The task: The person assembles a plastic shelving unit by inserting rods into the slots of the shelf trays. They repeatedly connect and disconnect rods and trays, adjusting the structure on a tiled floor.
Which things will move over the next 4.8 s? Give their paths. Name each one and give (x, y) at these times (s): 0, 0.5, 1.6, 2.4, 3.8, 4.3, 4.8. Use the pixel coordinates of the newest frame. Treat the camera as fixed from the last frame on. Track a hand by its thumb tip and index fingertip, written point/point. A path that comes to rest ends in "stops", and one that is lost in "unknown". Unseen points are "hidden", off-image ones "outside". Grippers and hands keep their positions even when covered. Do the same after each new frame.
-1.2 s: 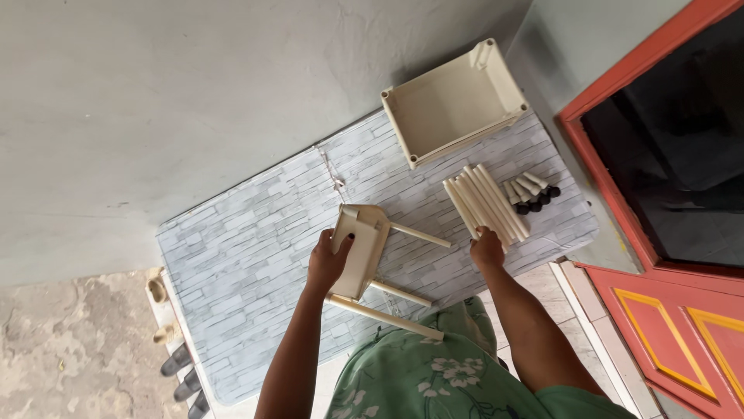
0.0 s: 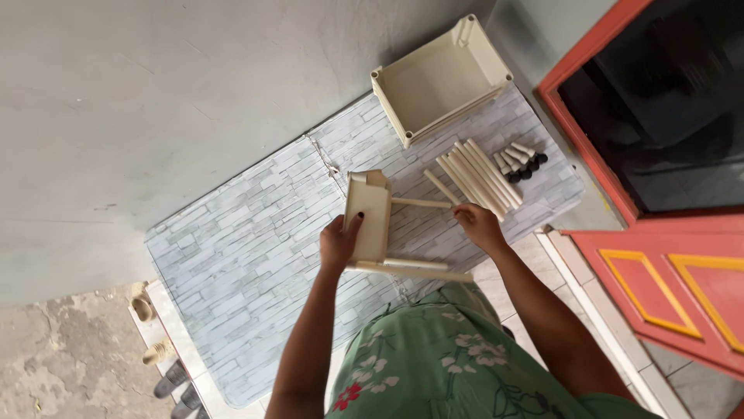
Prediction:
cream plastic shelf tray with attached rods: (369, 221) (375, 218) (377, 215) (367, 210) (367, 204) (367, 206) (360, 203)
cream plastic rod: (449, 193) (433, 263) (425, 260) (419, 252) (424, 244) (418, 249) (427, 238)
left hand: (360, 216)/(353, 229) (359, 227)/(360, 243) (370, 228)/(360, 256) (362, 221)/(356, 248) (361, 214)/(355, 242) (360, 218)/(354, 245) (353, 215)/(349, 241)
right hand: (456, 214)/(454, 210) (411, 268)/(420, 259) (404, 269)/(425, 273) (401, 260)/(419, 252) (402, 255)/(418, 245) (399, 253)/(429, 258) (410, 251)/(428, 242)

